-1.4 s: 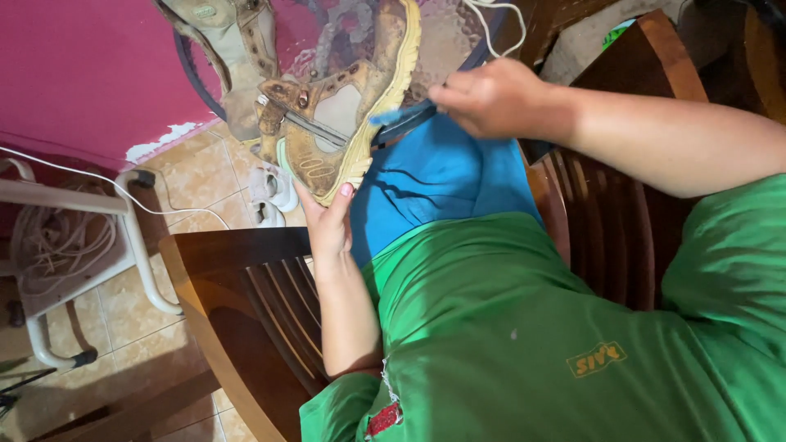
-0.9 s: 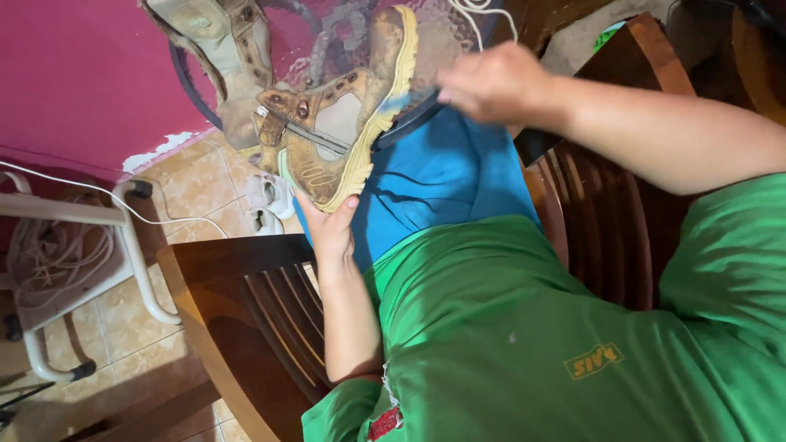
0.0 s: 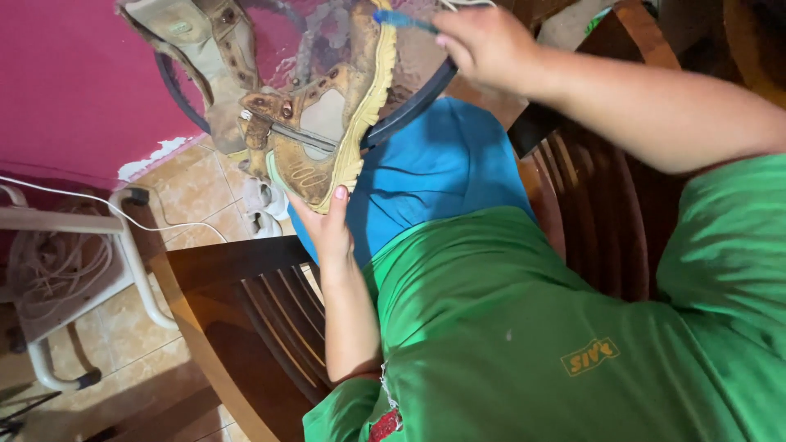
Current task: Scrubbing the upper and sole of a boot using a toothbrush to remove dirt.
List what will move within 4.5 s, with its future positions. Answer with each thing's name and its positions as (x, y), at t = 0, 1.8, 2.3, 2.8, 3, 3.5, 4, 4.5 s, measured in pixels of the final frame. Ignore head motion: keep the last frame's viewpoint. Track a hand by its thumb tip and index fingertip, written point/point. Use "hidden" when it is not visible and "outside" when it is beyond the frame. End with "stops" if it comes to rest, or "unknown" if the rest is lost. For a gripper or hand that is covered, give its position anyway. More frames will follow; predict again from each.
blue toothbrush: (427, 26) (401, 102) (430, 29) (437, 27) (404, 107) (404, 104) (395, 156) (392, 141)
left hand: (338, 188)/(287, 173) (336, 184)/(290, 169) (337, 184)/(291, 168) (352, 183)/(294, 164) (345, 185)/(300, 170) (357, 187)/(307, 170) (364, 186)/(306, 176) (354, 185)/(309, 169)
right hand: (439, 46)/(436, 39) (419, 95)/(419, 91) (439, 42)/(442, 40) (443, 49)/(442, 38) (428, 109)/(417, 97) (429, 114)/(407, 110) (416, 164)/(397, 153) (411, 149)/(400, 138)

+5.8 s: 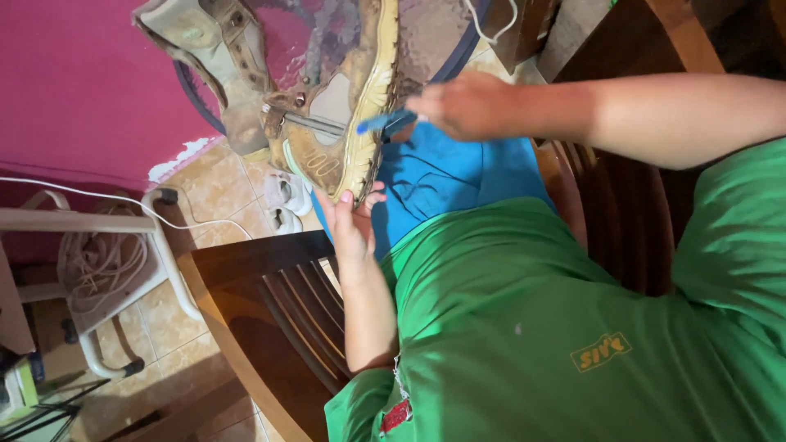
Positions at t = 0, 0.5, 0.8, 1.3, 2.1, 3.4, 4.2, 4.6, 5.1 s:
tan boot with yellow sole: (344, 101) (348, 97) (340, 102) (352, 99) (371, 96) (346, 90) (336, 95) (331, 102) (323, 119)
blue toothbrush: (408, 113) (410, 103) (398, 146) (403, 118) outside (428, 50) (413, 116) (407, 114) (408, 155)
left hand: (347, 190)/(321, 170) (350, 184)/(327, 167) (320, 209)/(348, 164) (322, 210)/(347, 162) (330, 207)/(354, 162) (310, 211)/(345, 165) (310, 210)/(350, 163) (310, 212)/(345, 165) (302, 210)/(341, 170)
right hand: (432, 116)/(422, 111) (427, 111)/(426, 106) (422, 138)/(412, 124) (434, 106)/(419, 93) (486, 35)/(457, 20) (453, 40)/(451, 26) (426, 97)/(438, 91) (424, 110)/(418, 96) (433, 148)/(420, 140)

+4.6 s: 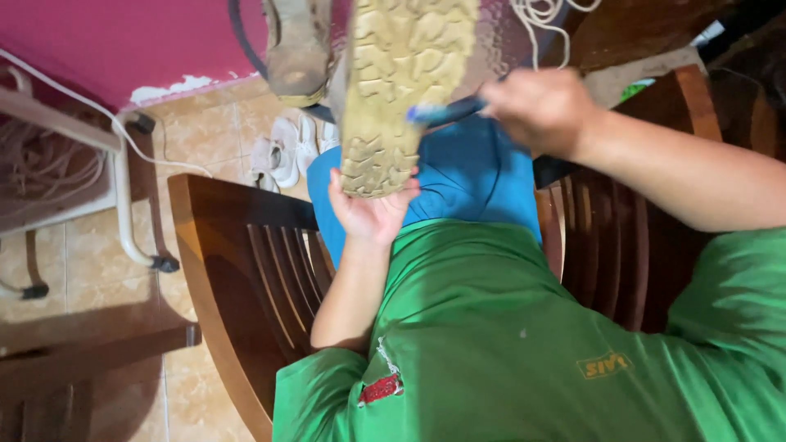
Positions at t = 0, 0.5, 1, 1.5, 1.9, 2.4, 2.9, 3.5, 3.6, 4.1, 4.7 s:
tan boot with yellow sole: (393, 74) (384, 85) (385, 90) (372, 87) (381, 87) (394, 81) (407, 81) (408, 84) (410, 82) (413, 79) (407, 91)
blue toothbrush: (469, 107) (454, 146) (437, 167) (432, 179) (422, 177) (427, 166) (436, 147) (444, 122) (447, 119) (437, 154) (436, 168)
left hand: (335, 172)/(382, 140) (329, 166)/(381, 141) (335, 169)/(382, 144) (338, 167)/(387, 135) (345, 164)/(393, 134) (354, 161)/(400, 138) (357, 162)/(404, 138) (360, 167)/(411, 134) (361, 166)/(414, 133) (365, 164)/(418, 134) (362, 163)/(412, 137)
right hand: (487, 108)/(486, 94) (480, 147)/(470, 136) (468, 164)/(452, 151) (467, 179)/(445, 161) (457, 172)/(445, 159) (457, 168)/(446, 157) (458, 155)/(458, 146) (467, 134)/(479, 133) (467, 132)/(481, 133) (465, 150)/(473, 148) (459, 160)/(466, 151)

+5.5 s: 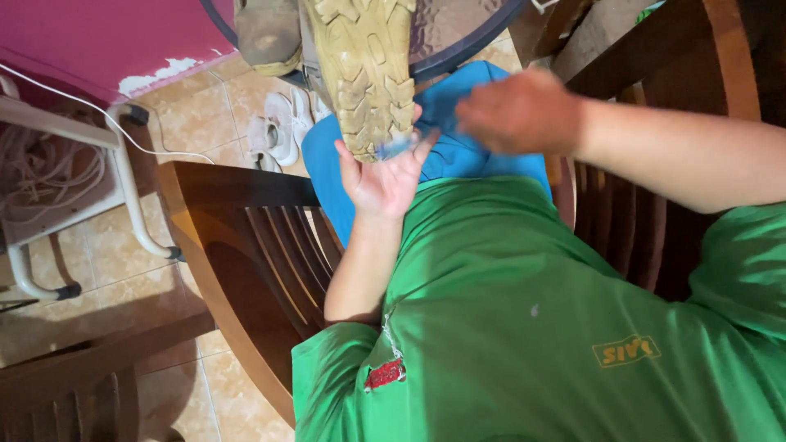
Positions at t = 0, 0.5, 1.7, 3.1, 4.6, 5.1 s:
tan boot with yellow sole: (362, 55) (352, 47) (383, 32) (392, 47) (351, 44) (332, 35)
blue toothbrush: (435, 131) (446, 113) (436, 84) (432, 126) (440, 108) (448, 119)
left hand: (339, 144)/(388, 101) (334, 151)/(378, 106) (353, 143)/(398, 97) (358, 135)/(400, 102) (338, 144)/(383, 99) (334, 154)/(372, 109)
right hand: (461, 119)/(474, 112) (466, 104)/(485, 98) (464, 86)/(468, 75) (451, 116)/(462, 106) (457, 104)/(481, 97) (468, 103)/(494, 96)

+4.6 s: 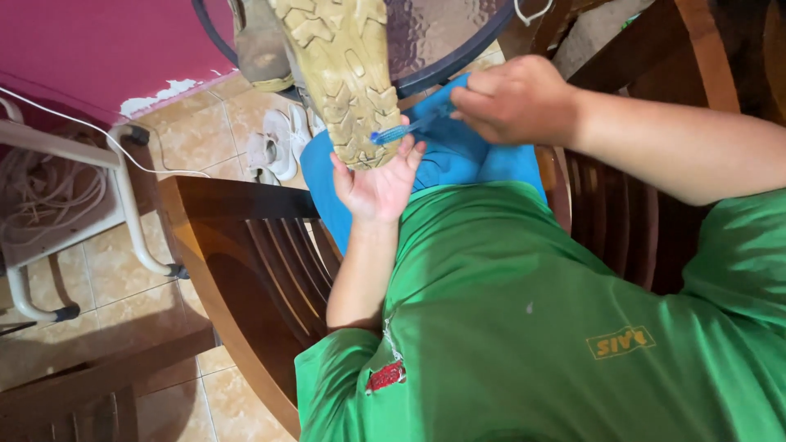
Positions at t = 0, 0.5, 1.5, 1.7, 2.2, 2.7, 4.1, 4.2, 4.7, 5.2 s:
tan boot with yellow sole: (344, 59) (325, 51) (362, 47) (364, 44) (386, 47) (401, 44) (385, 60) (387, 56) (377, 40) (375, 50)
blue toothbrush: (432, 118) (441, 128) (464, 50) (454, 87) (466, 51) (448, 114) (455, 107) (465, 85) (461, 59) (453, 114)
left hand: (334, 155)/(377, 110) (330, 165)/(366, 120) (347, 164)/(391, 119) (349, 165)/(397, 118) (355, 166)/(399, 119) (374, 175)/(403, 120) (401, 169)/(366, 115) (402, 167)/(367, 113) (370, 171)/(387, 113) (344, 174)/(387, 131)
right hand: (449, 113)/(472, 106) (459, 112)/(484, 105) (483, 57)/(490, 45) (475, 81)/(480, 68) (489, 59)/(490, 48) (476, 113)/(486, 114) (485, 102)/(505, 96) (495, 81)/(524, 80) (480, 64)/(487, 50) (476, 102)/(480, 88)

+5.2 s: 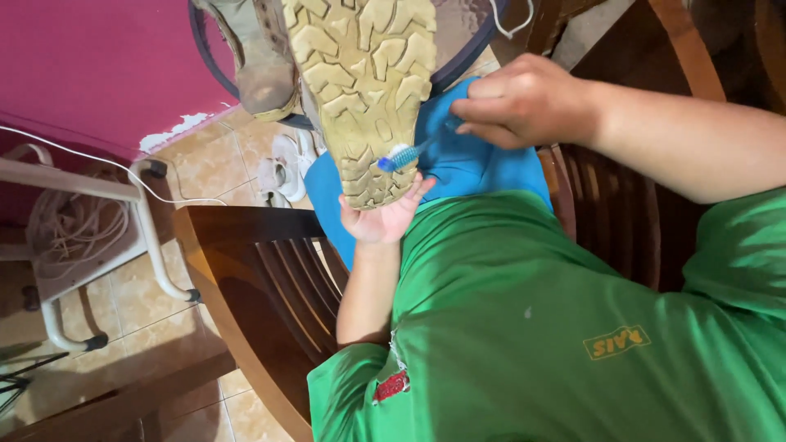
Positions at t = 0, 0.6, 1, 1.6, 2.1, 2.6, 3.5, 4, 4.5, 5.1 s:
tan boot with yellow sole: (364, 81) (337, 85) (339, 97) (412, 94) (408, 99) (381, 79) (357, 70) (355, 74) (365, 68) (365, 68)
blue toothbrush: (440, 135) (443, 112) (448, 164) (433, 190) (449, 165) (452, 94) (431, 143) (433, 98) (421, 135) (436, 110)
left hand: (344, 198)/(381, 154) (345, 201)/(384, 147) (354, 203)/(381, 144) (370, 233)/(367, 169) (382, 207)/(353, 142) (396, 188)/(351, 140) (388, 172)/(337, 153) (383, 167)/(338, 151) (384, 170)/(346, 138) (386, 167)/(345, 141)
right hand: (460, 123)/(462, 109) (468, 119)/(456, 97) (470, 147)/(461, 120) (473, 145)/(492, 137) (466, 142)/(472, 129) (470, 102)/(474, 91) (455, 132)/(454, 122) (455, 102)/(455, 91) (446, 128)/(453, 123) (466, 97)/(459, 88)

